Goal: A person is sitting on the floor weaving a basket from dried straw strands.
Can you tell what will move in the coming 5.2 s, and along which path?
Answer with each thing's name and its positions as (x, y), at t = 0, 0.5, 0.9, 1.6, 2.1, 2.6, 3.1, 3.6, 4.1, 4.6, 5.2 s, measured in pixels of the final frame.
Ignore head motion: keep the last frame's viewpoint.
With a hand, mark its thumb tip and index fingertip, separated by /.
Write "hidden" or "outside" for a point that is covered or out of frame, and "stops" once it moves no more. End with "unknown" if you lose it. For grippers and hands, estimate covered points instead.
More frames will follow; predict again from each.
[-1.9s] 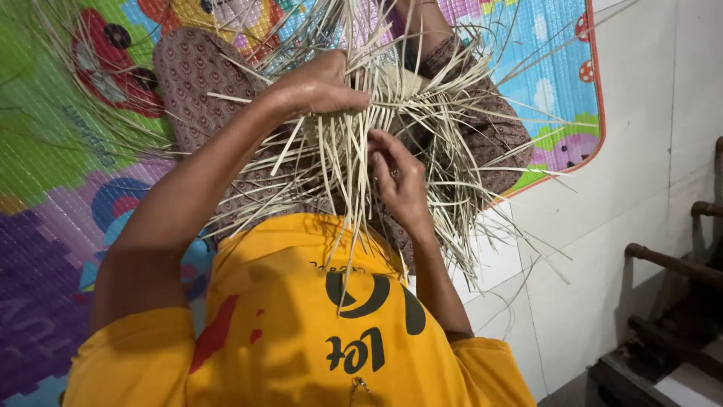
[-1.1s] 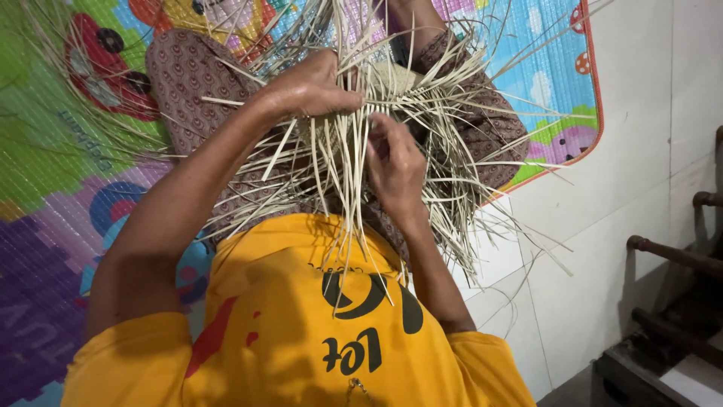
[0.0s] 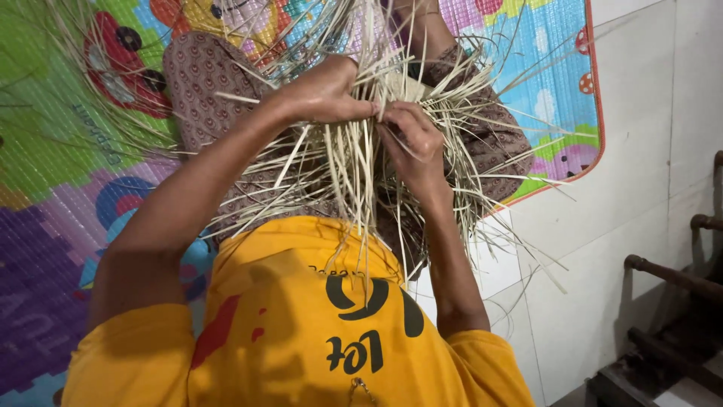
partly woven straw basket: (386, 119) (389, 119) (390, 118) (395, 118) (400, 124) (399, 126) (394, 119) (385, 121) stops
left hand: (369, 110)/(341, 102) (373, 114)/(347, 105) (367, 107)/(345, 103) (374, 105)/(356, 100) (369, 101)/(354, 98) (369, 98)/(355, 102) (366, 102)/(347, 104) (352, 108)/(342, 107) (356, 103)/(318, 103) (358, 115)/(353, 114) (361, 103)/(347, 89)
right hand: (381, 123)/(382, 112) (419, 62)/(416, 62) (388, 118)/(394, 128) (390, 130)/(396, 133) (539, 189)/(556, 189) (552, 215)/(551, 206) (704, 295)/(698, 281) (381, 171)/(376, 153) (381, 153)/(382, 140) (372, 150)/(378, 125) (376, 171)/(377, 169)

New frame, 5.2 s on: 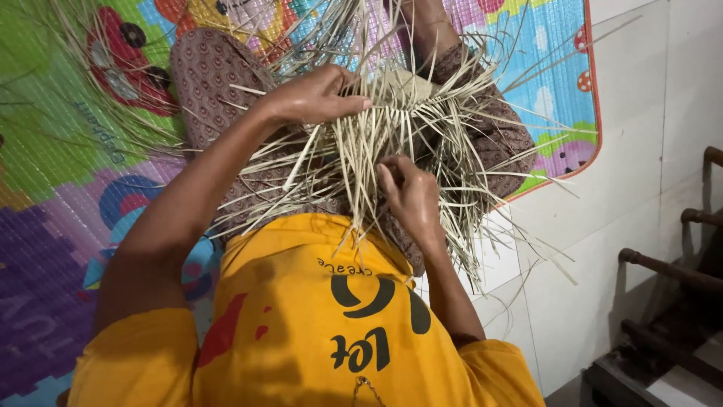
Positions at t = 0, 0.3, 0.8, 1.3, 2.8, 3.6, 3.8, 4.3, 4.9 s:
left hand: (369, 100)/(354, 86) (372, 104)/(355, 96) (372, 108)/(343, 112) (375, 106)/(344, 110) (371, 121)/(345, 123) (373, 113)/(359, 107) (377, 104)/(372, 105) (376, 119)/(358, 117) (370, 116)/(365, 117)
right hand: (382, 168)/(383, 166) (381, 164)/(385, 136) (378, 138)/(384, 128) (421, 177)/(402, 177) (377, 119)/(383, 111) (385, 107)/(393, 97) (380, 110)/(388, 95) (384, 113)/(390, 111) (389, 110)/(386, 110)

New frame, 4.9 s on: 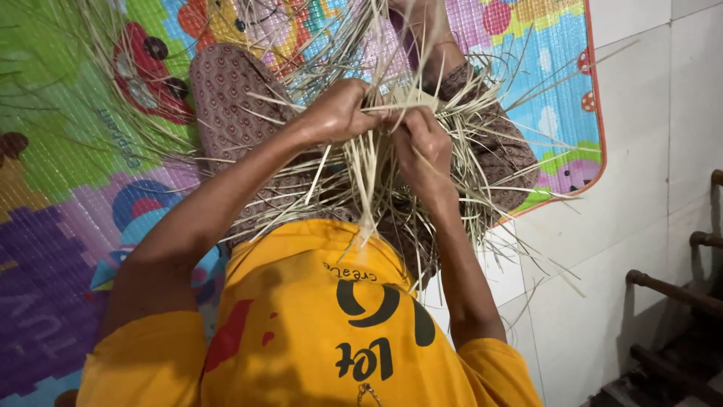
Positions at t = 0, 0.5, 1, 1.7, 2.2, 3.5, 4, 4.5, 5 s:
partly woven straw basket: (393, 131) (393, 133) (393, 133) (396, 132) (402, 130) (381, 136) stops
left hand: (377, 126)/(371, 127) (391, 114)/(381, 107) (379, 117)/(366, 114) (391, 117)/(370, 118) (391, 106)/(358, 104) (356, 121)/(345, 112) (358, 122)/(360, 119) (354, 121)/(351, 115) (354, 117)/(348, 120)
right hand: (394, 122)/(392, 121) (398, 119)/(401, 107) (396, 128)/(395, 128) (415, 74)/(415, 90) (358, 172)/(332, 174) (364, 120)/(362, 111) (368, 106)/(369, 104) (366, 114)/(362, 110) (365, 130)/(359, 129)

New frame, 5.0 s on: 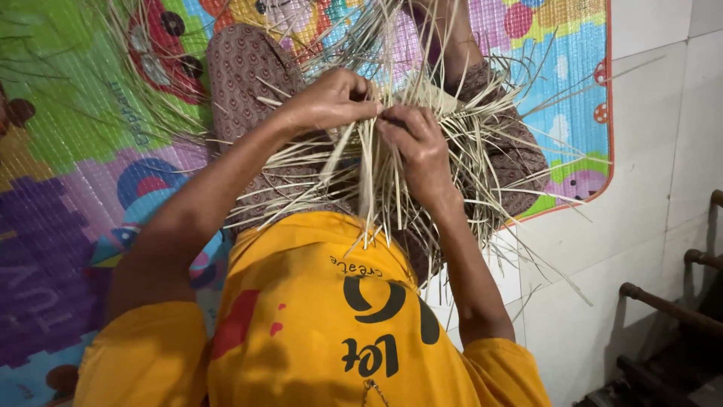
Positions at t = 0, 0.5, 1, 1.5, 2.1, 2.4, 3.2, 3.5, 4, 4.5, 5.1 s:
left hand: (375, 111)/(368, 113) (381, 117)/(368, 120) (392, 109)/(377, 106) (376, 110)/(367, 112) (383, 109)/(372, 112) (385, 102)/(381, 98) (380, 113)/(367, 118) (383, 114)/(365, 120) (388, 110)/(379, 113) (385, 111)/(372, 116) (387, 108)/(368, 113)
right hand: (385, 125)/(379, 124) (389, 100)/(390, 98) (386, 113)/(384, 115) (387, 122)/(390, 119) (396, 111)/(402, 91) (391, 125)/(389, 120) (398, 120)/(393, 114) (397, 119)/(392, 117) (392, 108)/(408, 104) (400, 132)/(394, 127) (403, 138)/(403, 125)

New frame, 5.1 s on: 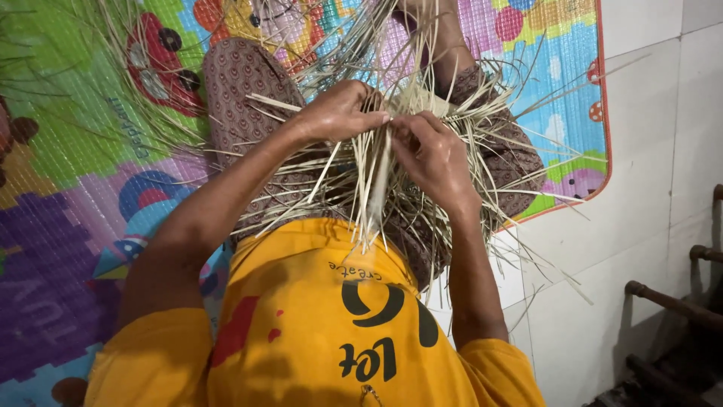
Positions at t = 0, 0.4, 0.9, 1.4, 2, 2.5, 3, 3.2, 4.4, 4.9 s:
partly woven straw basket: (398, 133) (403, 133) (400, 136) (403, 130) (395, 129) (390, 129) (388, 131) (382, 132) (385, 135) (386, 136)
left hand: (379, 113)/(360, 118) (383, 118)/(362, 122) (375, 124)/(368, 125) (375, 125)/(366, 125) (366, 111)/(338, 117) (350, 109)/(343, 113) (350, 114)/(340, 121) (350, 114)/(342, 118) (353, 116)/(345, 125) (354, 122)/(350, 126)
right hand: (395, 142)/(394, 129) (397, 152)/(403, 138) (410, 91)/(404, 93) (366, 154)/(368, 147) (372, 146)/(374, 136) (374, 142)/(384, 120) (377, 126)/(376, 108) (366, 124)/(370, 120) (361, 130)/(360, 128) (365, 119)/(365, 118)

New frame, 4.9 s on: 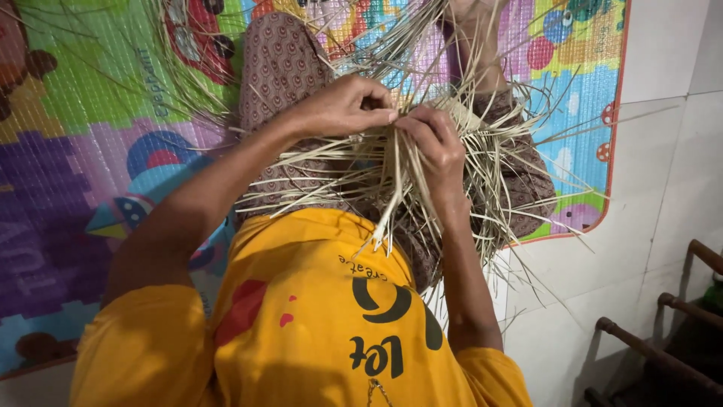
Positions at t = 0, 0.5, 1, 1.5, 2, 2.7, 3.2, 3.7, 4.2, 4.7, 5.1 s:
left hand: (389, 120)/(384, 123) (391, 118)/(388, 116) (392, 117)/(385, 121) (388, 121)/(383, 118) (393, 117)/(387, 118) (396, 118)/(392, 114) (395, 118)/(399, 113) (389, 127)/(393, 123) (400, 121)/(396, 118) (408, 128)/(378, 131) (420, 105)/(394, 129)
right hand: (401, 120)/(402, 118) (414, 130)/(417, 129) (399, 123)/(406, 117) (406, 99)/(408, 93) (400, 127)/(400, 127) (410, 121)/(410, 123) (406, 123)/(409, 124) (420, 96)/(420, 96) (414, 120)/(415, 112) (404, 150)/(394, 145) (374, 160)/(360, 154)

